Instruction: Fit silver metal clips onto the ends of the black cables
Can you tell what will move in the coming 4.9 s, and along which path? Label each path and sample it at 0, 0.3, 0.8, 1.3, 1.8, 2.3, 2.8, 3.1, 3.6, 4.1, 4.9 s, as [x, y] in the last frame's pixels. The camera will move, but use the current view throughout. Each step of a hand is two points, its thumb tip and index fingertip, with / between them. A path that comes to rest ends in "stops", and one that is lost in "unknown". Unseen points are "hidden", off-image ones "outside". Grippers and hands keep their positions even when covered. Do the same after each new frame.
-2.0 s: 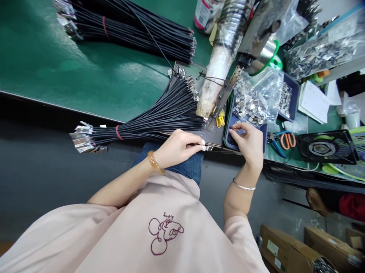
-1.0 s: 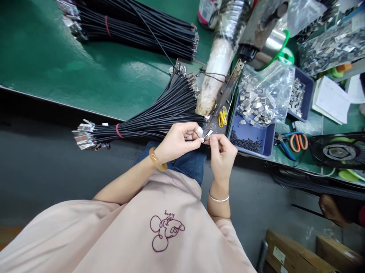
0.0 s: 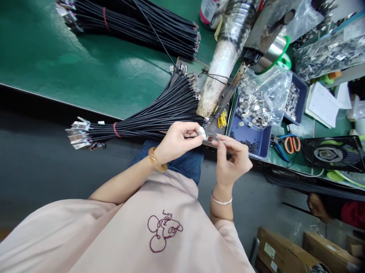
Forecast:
black cable with silver connector: [193, 136] [193, 133] [193, 131] [193, 145] hidden hidden hidden hidden hidden hidden hidden
left hand: [204, 138]/[201, 142] [205, 135]/[203, 137] [206, 133]/[203, 136] [202, 148]/[202, 152] [199, 131]/[196, 136] [204, 146]/[206, 146] [205, 140]/[200, 148] [205, 141]/[201, 146] [204, 141]/[203, 146] [205, 142]/[202, 147] [203, 142]/[200, 145]
right hand: [220, 142]/[220, 142] [211, 137]/[212, 140] [213, 136]/[214, 140] [245, 150]/[245, 151] [243, 126]/[244, 130] [239, 138]/[244, 144] [210, 140]/[208, 140] [209, 141]/[208, 140] [210, 142]/[207, 143] [217, 146]/[214, 144] [211, 146]/[212, 146]

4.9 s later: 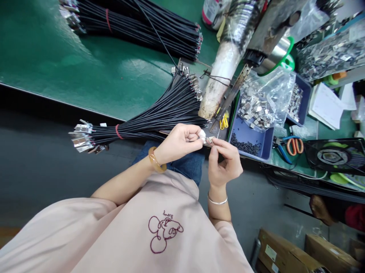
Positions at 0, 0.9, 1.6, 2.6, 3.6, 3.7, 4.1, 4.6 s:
black cable with silver connector: [192, 139] [194, 131] stops
left hand: [204, 144]/[201, 147] [207, 133]/[201, 140] [207, 134]/[204, 140] [206, 133]/[205, 140] [207, 134]/[204, 141] [207, 133]/[206, 141] [207, 137]/[208, 142] [207, 136]/[210, 138]
right hand: [212, 148]/[213, 148] [210, 140]/[210, 145] [209, 141]/[209, 148] [213, 138]/[212, 141] stops

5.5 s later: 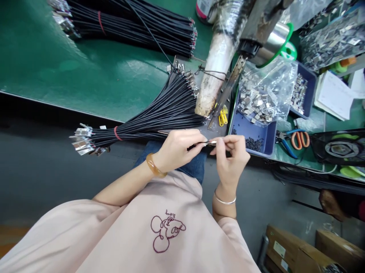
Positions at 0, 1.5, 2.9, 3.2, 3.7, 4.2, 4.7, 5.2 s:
black cable with silver connector: [195, 145] [190, 142] [192, 146] [192, 147] [190, 146] [189, 144] stops
thin silver solder wire: hidden [225, 116] [279, 127] [268, 127] [242, 127] [245, 134] [237, 131] [235, 131]
left hand: [204, 143]/[206, 146] [202, 146]/[202, 139] [203, 150]/[202, 152] [201, 147]/[199, 149] [200, 151]/[201, 152] [199, 146]/[205, 142] [199, 146]/[200, 146] [198, 144]/[200, 143]
right hand: [218, 140]/[220, 142] [200, 142]/[198, 145] [283, 141]/[307, 158] [292, 152]/[282, 151] [211, 139]/[209, 150] [215, 142]/[214, 149] [204, 140]/[204, 145] [198, 150]/[197, 155]

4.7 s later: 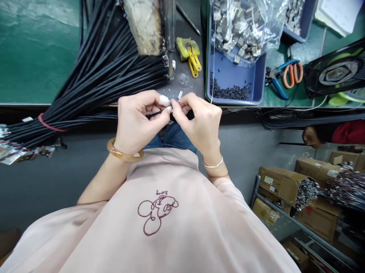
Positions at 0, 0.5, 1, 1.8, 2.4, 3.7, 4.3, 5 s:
black cable with silver connector: [154, 114] [153, 112] [153, 106] [155, 112] [156, 109] [159, 115] [156, 104] [159, 107]
thin silver solder wire: [213, 76] [212, 79] [190, 74] [192, 72] [225, 74] hidden hidden [218, 57]
left hand: [171, 111]/[171, 111] [170, 110]/[170, 106] [170, 110]/[169, 103] [179, 116]/[173, 107] [175, 115]/[174, 105] [182, 119]/[178, 123] [174, 105]/[171, 106] [175, 107]/[167, 109]
right hand: [174, 101]/[179, 110] [172, 117]/[175, 124] [174, 130]/[173, 136] [166, 128]/[162, 133] [180, 109]/[180, 114] [229, 85]/[228, 86] [220, 73]/[221, 79] [184, 98]/[183, 107]

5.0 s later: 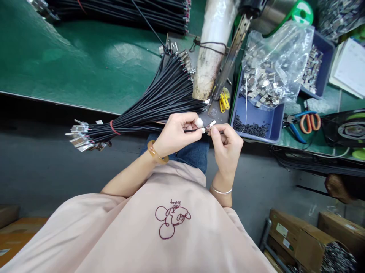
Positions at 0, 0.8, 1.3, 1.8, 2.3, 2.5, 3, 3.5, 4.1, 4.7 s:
black cable with silver connector: [192, 130] [191, 130] [191, 132] [188, 126] [189, 123] [190, 121] [192, 123] [192, 147] hidden hidden
thin silver solder wire: [246, 106] [246, 106] [244, 106] [241, 102] [238, 98] [238, 97] [239, 101] hidden hidden hidden
left hand: [204, 133]/[198, 133] [206, 135]/[200, 133] [204, 135]/[198, 135] [207, 125]/[204, 128] [206, 119]/[203, 121] [206, 119]/[203, 121] [206, 122]/[204, 124] [203, 149]/[201, 152] [196, 114]/[198, 113] [197, 131]/[203, 132]
right hand: [214, 128]/[209, 134] [214, 128]/[211, 134] [210, 128]/[209, 137] [252, 132]/[258, 126] [212, 125]/[211, 128] [212, 123]/[212, 125] [212, 129]/[212, 130] unknown

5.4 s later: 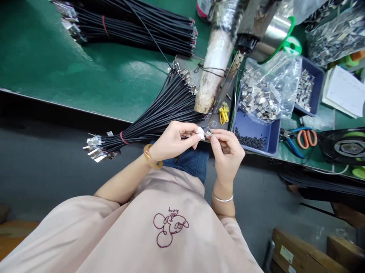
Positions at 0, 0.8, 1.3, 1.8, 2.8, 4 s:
black cable with silver connector: [187, 136] [190, 140] [188, 136] [190, 132] stops
left hand: [207, 138]/[200, 146] [203, 141]/[203, 143] [204, 138]/[206, 138] [203, 134]/[202, 140] [203, 129]/[202, 134] [203, 130]/[204, 136]

